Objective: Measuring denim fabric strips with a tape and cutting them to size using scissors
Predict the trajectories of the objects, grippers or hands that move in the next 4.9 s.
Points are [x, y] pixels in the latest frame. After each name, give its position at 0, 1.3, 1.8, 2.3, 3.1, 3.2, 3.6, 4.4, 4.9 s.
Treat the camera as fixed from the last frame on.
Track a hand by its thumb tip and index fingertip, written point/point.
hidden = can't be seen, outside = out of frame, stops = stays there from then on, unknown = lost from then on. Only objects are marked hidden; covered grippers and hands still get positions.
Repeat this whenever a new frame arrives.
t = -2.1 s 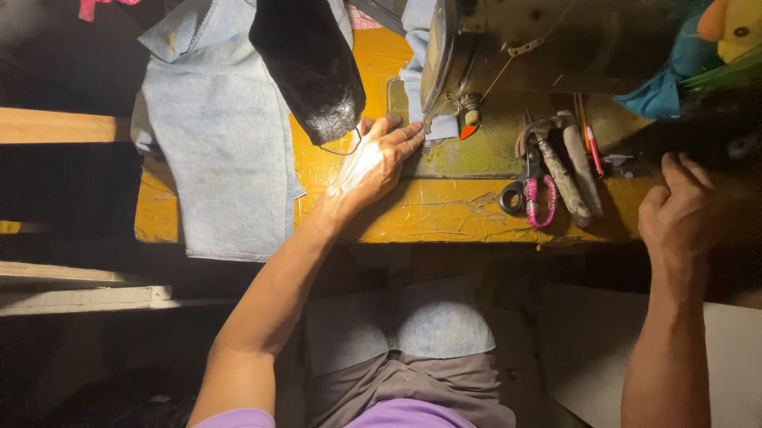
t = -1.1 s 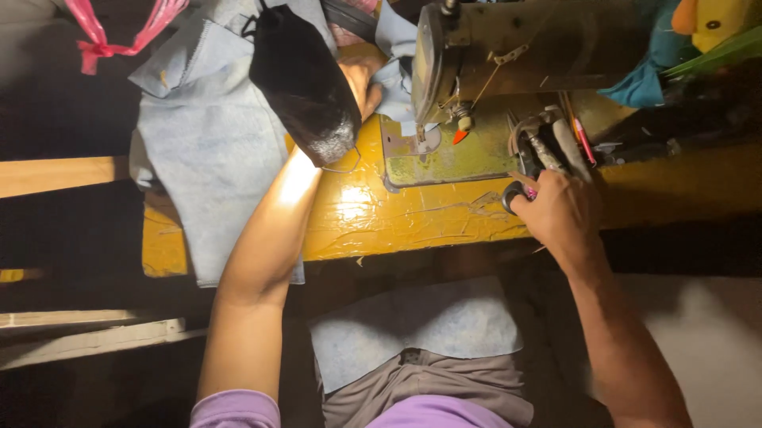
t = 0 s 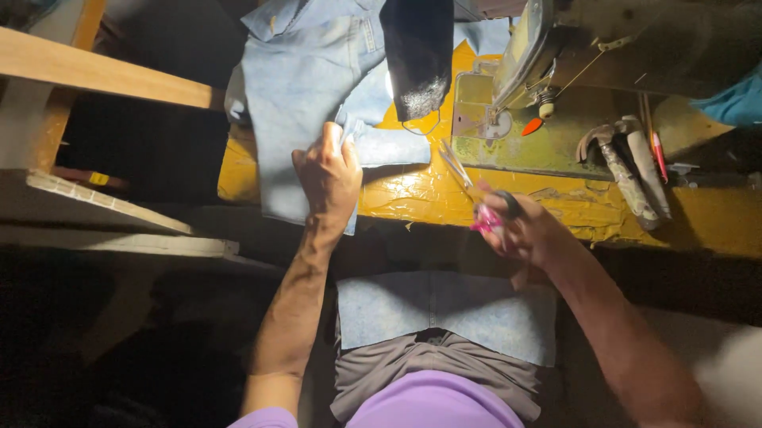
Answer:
pink and black handled scissors: [476, 196] [595, 170] stops
long narrow denim strip: [371, 105] [346, 128] [346, 128] [359, 123] [426, 225] [427, 232] [430, 277] [400, 217] [400, 174]
pink measuring tape: hidden [535, 314] [489, 365] [435, 351] stops
left hand: [346, 140]/[343, 148] [414, 339]/[411, 329] [325, 371]/[303, 371] [375, 151]/[372, 158] [463, 331]/[470, 321] [466, 332]/[485, 315] [382, 307]/[383, 285] [290, 83]/[291, 93] [334, 120]/[330, 129]
right hand: [488, 239]/[476, 206] [740, 281]/[717, 312] [705, 303]/[708, 317] [593, 286]/[593, 280] [502, 334]/[500, 290] [509, 363]/[514, 254] [399, 356]/[411, 355] [523, 357]/[516, 358] [501, 319]/[499, 323]

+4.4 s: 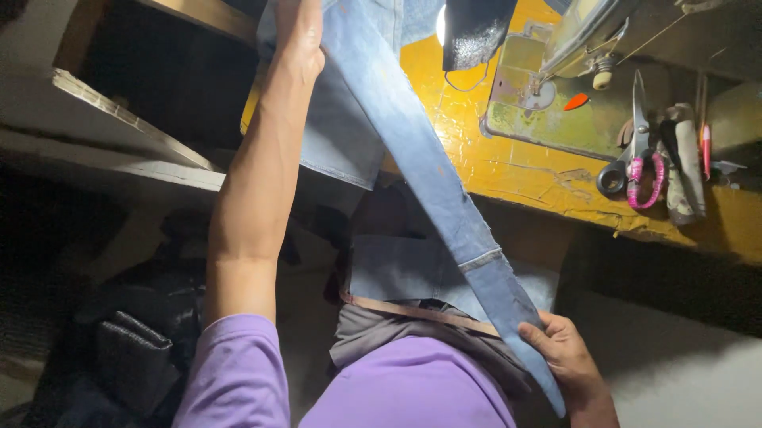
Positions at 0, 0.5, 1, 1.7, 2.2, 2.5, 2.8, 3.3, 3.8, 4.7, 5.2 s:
pink and black handled scissors: [639, 149] [639, 149] [639, 149] [628, 152] [667, 172] [488, 289] [462, 290] [458, 287] [457, 284] stops
long narrow denim strip: [423, 166] [429, 120] [430, 155] [401, 153] [402, 156] [403, 165] [403, 169] [405, 176] [405, 169] [407, 177] [412, 174]
left hand: [328, 5]/[327, 17] [370, 49]/[365, 59] [459, 266]/[459, 258] [453, 255]/[462, 255] [437, 227]/[439, 222] [442, 237]/[434, 241] [440, 246]/[432, 249] [438, 259]/[431, 257] [439, 235]/[430, 241] [442, 257]/[433, 259] [441, 243]/[431, 246]
right hand: [519, 327]/[513, 328] [504, 288]/[501, 292] [506, 294]/[504, 291] [619, 184]/[634, 163] [633, 206]/[665, 183] [468, 328]/[482, 291] [445, 321]/[454, 291] [443, 317]/[450, 290] [441, 312]/[450, 291] [437, 310]/[447, 291] [436, 307]/[446, 284]

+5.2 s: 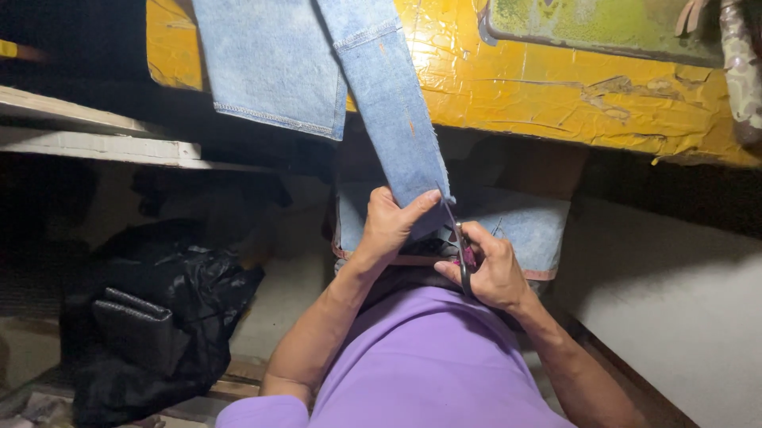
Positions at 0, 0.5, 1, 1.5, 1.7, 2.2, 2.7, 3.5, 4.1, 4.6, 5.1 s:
long narrow denim strip: [395, 113] [397, 117] [402, 113] [404, 121] [406, 126] [417, 132] [420, 145] [433, 162] [436, 161] [432, 165] [432, 171]
left hand: [440, 195]/[429, 198] [444, 213]/[436, 210] [442, 196]/[431, 202] [446, 213]/[440, 211] [454, 208]/[445, 207] [450, 189]/[442, 191] [452, 201]/[445, 203] [456, 179]/[448, 178] [462, 180]/[451, 180] [459, 189]/[451, 187] [457, 190]/[448, 186]

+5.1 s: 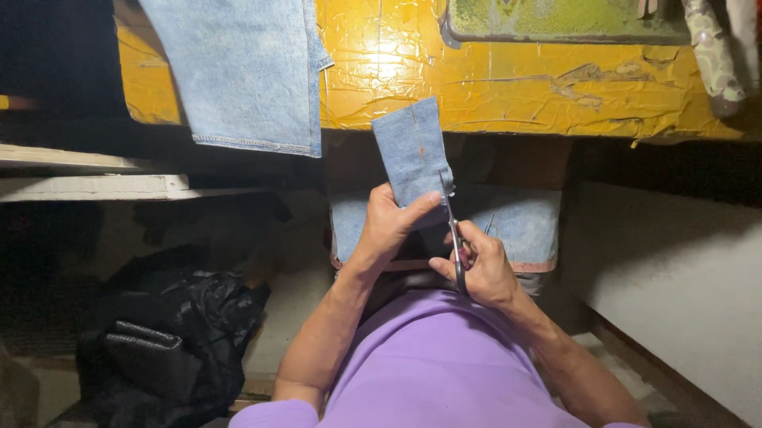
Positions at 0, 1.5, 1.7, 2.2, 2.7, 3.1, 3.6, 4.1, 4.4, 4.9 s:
pink and black handled scissors: [454, 232] [461, 223] [461, 226] [462, 224] [477, 226] [513, 233] [507, 236] [501, 233] [492, 230] [529, 208]
long narrow denim strip: [417, 176] [437, 199] [437, 203] [440, 209] [434, 215] [434, 224] [438, 229] [436, 229] [439, 232] [440, 224]
left hand: [443, 193]/[434, 189] [457, 185]/[446, 186] [455, 189]/[445, 188] [454, 192]/[448, 190] [452, 198]/[447, 192] [454, 213]/[456, 207] [456, 220]/[456, 214] [454, 219]/[456, 215] [459, 228]/[459, 224] [458, 204]/[461, 202]
right hand: [434, 263]/[446, 244] [437, 255]/[453, 232] [438, 254]/[453, 236] [437, 254]/[453, 231] [450, 261]/[463, 239] [505, 272]/[513, 237] [508, 283]/[510, 246] [504, 274]/[509, 251] [489, 270]/[495, 241] [517, 251]/[530, 201]

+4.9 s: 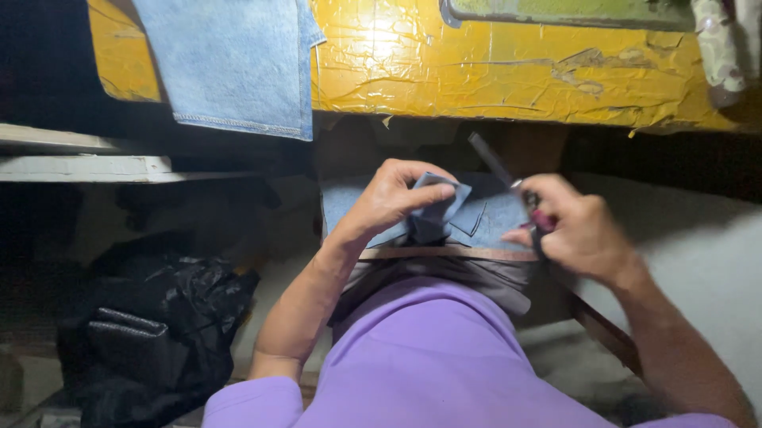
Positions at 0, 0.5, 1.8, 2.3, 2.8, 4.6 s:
pink and black handled scissors: [524, 197] [640, 44] [633, 51] stops
long narrow denim strip: [433, 212] [408, 203] [394, 27] [339, 14] outside [464, 164]
left hand: [453, 192]/[456, 189] [419, 96]/[419, 78] outside unknown
right hand: [510, 240]/[525, 190] [609, 90]/[637, 68] [664, 210]/[661, 204] [653, 190]/[659, 202] [624, 162]/[622, 175] [704, 184]/[701, 168]

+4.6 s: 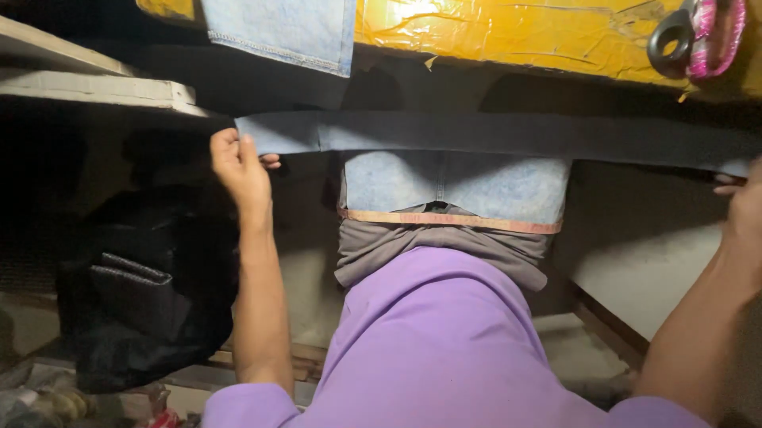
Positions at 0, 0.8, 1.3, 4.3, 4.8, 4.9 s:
long narrow denim strip: [494, 134] [532, 150] [713, 352] outside hidden hidden
wide denim panel with centre seam: [446, 182] [446, 182] [446, 182] [493, 183] [460, 177] [480, 156]
left hand: [245, 139]/[241, 136] [278, 157]/[275, 152] [511, 231]/[521, 210] [475, 171]/[488, 158] [438, 167]/[458, 138] [394, 113]/[403, 62]
right hand: [732, 176]/[730, 161] outside outside unknown

